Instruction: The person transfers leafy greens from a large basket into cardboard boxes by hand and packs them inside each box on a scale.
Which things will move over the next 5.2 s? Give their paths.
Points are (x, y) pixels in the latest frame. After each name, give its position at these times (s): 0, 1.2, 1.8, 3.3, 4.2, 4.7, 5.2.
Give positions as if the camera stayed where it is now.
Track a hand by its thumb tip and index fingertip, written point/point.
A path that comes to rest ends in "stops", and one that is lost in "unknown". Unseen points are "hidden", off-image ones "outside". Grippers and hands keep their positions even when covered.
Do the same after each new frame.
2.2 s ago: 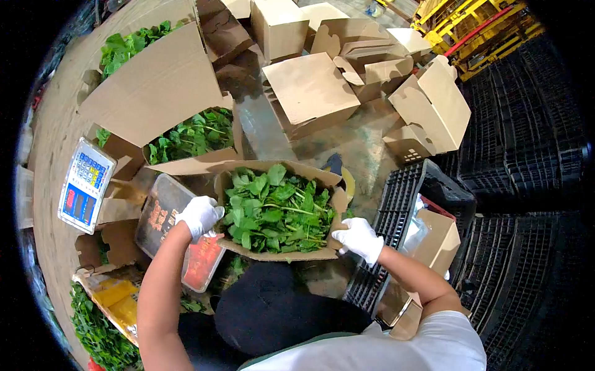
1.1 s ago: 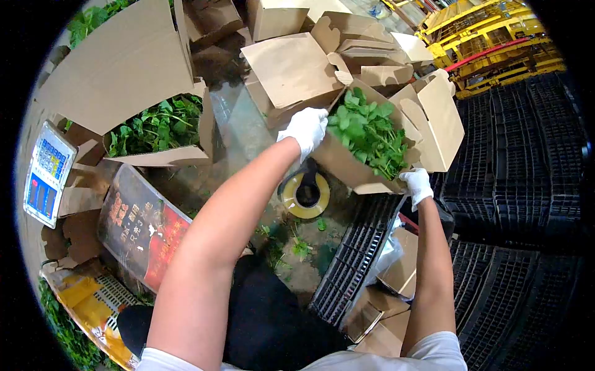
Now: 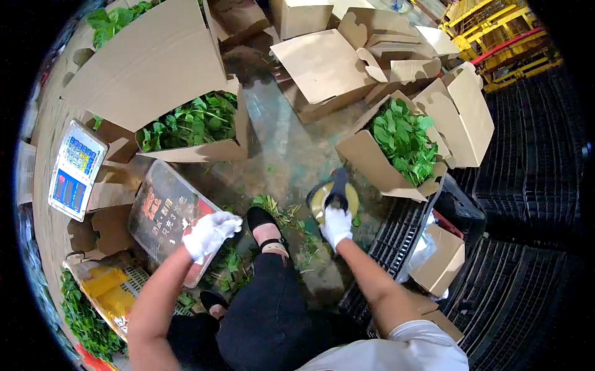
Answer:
tape roll with black dispenser: (334, 199) (280, 249) hidden hidden hidden hidden hidden
open brown cardboard box: (324, 74) (273, 71) outside (141, 268) stops
left hand: (236, 222)/(239, 222) (142, 286)/(148, 285) (88, 336)/(104, 329) outside outside outside outside
right hand: (320, 227)/(329, 210) (355, 64)/(359, 68) unknown

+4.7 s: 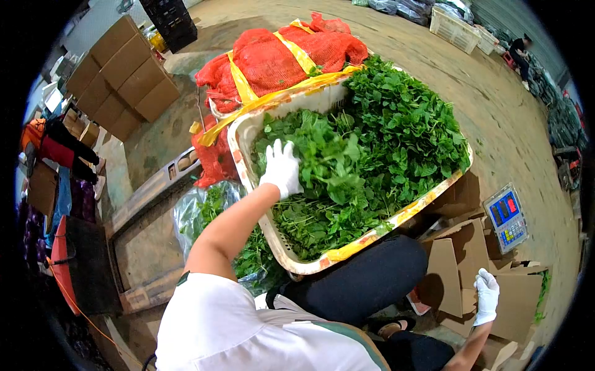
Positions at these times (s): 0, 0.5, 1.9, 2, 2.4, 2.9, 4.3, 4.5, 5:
bunch of leafy greens: (325, 158) (320, 153) (533, 219) (523, 235) (456, 252) (452, 258) hidden hidden hidden
bunch of leafy greens: hidden hidden hidden hidden hidden hidden (323, 175) (307, 164) (324, 161)
left hand: (298, 185)/(294, 160) (293, 181)/(285, 156) (491, 272)/(506, 248) (483, 275)/(495, 256) (436, 251)/(434, 247) (453, 254)/(452, 249) (312, 174)/(322, 174) (303, 158)/(317, 159) (316, 182)/(330, 183)
right hand: (479, 281)/(482, 271) (473, 281)/(476, 271) (522, 247)/(522, 233) (511, 259)/(519, 246) (460, 267)/(460, 263) (437, 290)/(451, 267) (458, 259)/(465, 246) (388, 234)/(386, 223) (319, 196)/(326, 181)

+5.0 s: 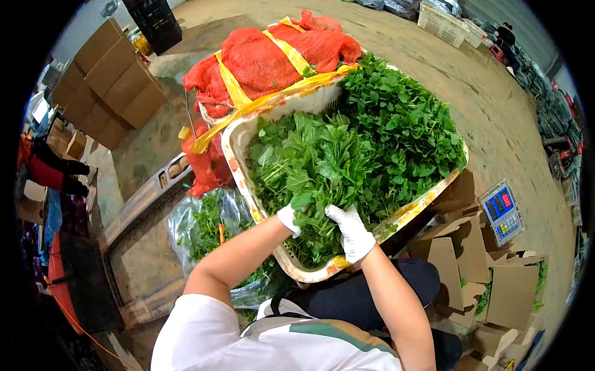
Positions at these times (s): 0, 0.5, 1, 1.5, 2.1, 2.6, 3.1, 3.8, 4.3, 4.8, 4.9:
bunch of leafy greens: (325, 167) (335, 174) (431, 179) (499, 248) (450, 244) (461, 262) stops
bunch of leafy greens: hidden hidden hidden hidden hidden (311, 156) (316, 152) (282, 117) (296, 173) (372, 182) (383, 182)
left hand: (318, 188)/(331, 189) (315, 201)/(329, 198) (293, 197)/(306, 182) (335, 200)/(345, 194) (323, 196)/(325, 194) (307, 193)/(294, 157) (297, 189)/(286, 180) (274, 162)/(277, 151) (301, 199)/(302, 200) (348, 260)/(347, 212) (323, 235)/(337, 212)
right hand: (324, 206)/(329, 188) (334, 217)/(333, 205) (454, 208)/(429, 189) (494, 275)/(501, 254) (454, 270)/(462, 251) (466, 274)/(474, 259) (457, 274)/(462, 260) (446, 247)/(449, 231) (330, 194)/(315, 201) (357, 205)/(353, 203) (376, 198)/(370, 196)

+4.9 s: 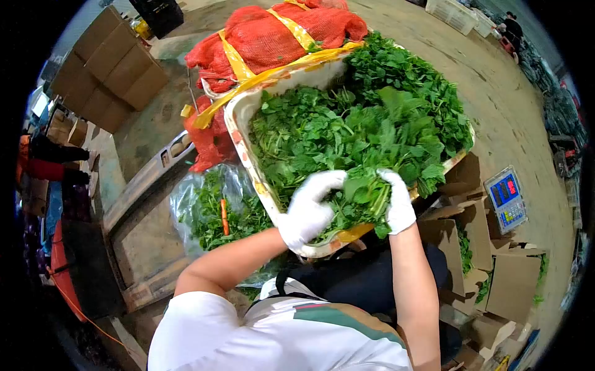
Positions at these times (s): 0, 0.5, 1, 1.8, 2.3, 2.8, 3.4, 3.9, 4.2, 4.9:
bunch of leafy greens: (390, 153) (524, 208) (470, 244) (465, 231) (465, 237) stops
bunch of leafy greens: hidden hidden hidden hidden hidden hidden (299, 119) (299, 117) (315, 136) (320, 142)
left hand: (328, 207)/(343, 183) (318, 168)/(317, 157) (303, 166)/(306, 158) (305, 155)/(303, 148) (319, 180)/(317, 171) (320, 185)/(325, 154) (292, 122)/(275, 115) (283, 136)/(268, 128) (286, 161)/(284, 159) (306, 170)/(294, 127)
right hand: (383, 170)/(377, 168) (514, 244)/(511, 232) (477, 256)/(471, 252) (461, 246)/(460, 246) (460, 262)/(469, 248) (472, 274)/(481, 256) (471, 277)/(479, 260) (468, 274)/(477, 256) (467, 271)/(475, 253) (467, 275)/(476, 256)

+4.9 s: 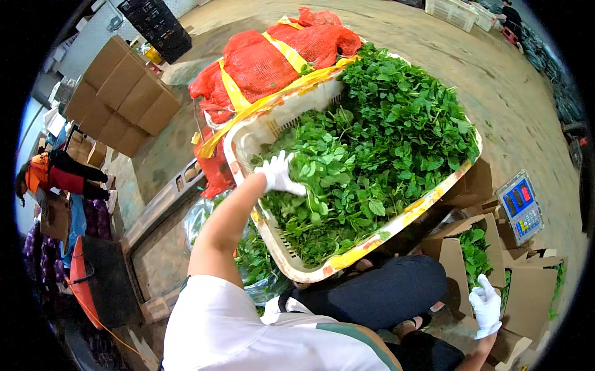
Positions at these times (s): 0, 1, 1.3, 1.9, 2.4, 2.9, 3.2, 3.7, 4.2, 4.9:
bunch of leafy greens: (316, 167) (284, 139) (349, 170) (507, 211) (481, 252) (487, 257) (488, 263) (484, 260) (501, 268) (482, 257)
left hand: (302, 196)/(290, 154) (271, 170)/(274, 163) (339, 202)/(340, 188) (436, 239)/(446, 174) (409, 211)/(415, 195) (480, 272)/(482, 271) (479, 257)/(479, 257) (460, 253)/(461, 256) (481, 260)/(500, 256) (470, 261)/(469, 254)
right hand: (472, 298)/(483, 276) (398, 250)/(397, 238) (353, 203)/(338, 194) (510, 239)/(494, 211) (480, 282)/(497, 257) (500, 283)/(503, 266) (498, 275)/(504, 263) (500, 279)/(502, 267) (512, 281)/(515, 269) (480, 277)/(496, 259)

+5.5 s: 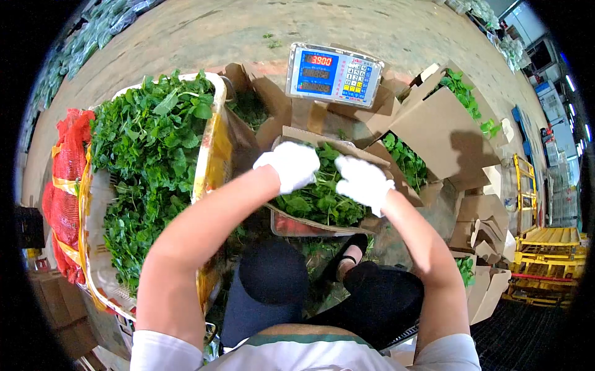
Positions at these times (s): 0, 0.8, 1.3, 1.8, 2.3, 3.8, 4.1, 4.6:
bunch of leafy greens: hidden hidden hidden hidden (130, 266) (128, 248) (122, 247) (141, 250)
left hand: (304, 182)/(304, 175) (308, 210)/(338, 173) (143, 192)/(145, 171) (118, 277)/(108, 268) (168, 283)/(163, 279) (147, 274)/(130, 269) (129, 280)/(129, 278) (150, 286)/(124, 275)
right hand: (339, 185)/(341, 164) (331, 201)/(343, 179) (371, 199)/(370, 205) (338, 215)/(339, 217) (334, 207)/(333, 202) (363, 204)/(355, 196) (358, 211)/(353, 198) (350, 217)/(344, 200)

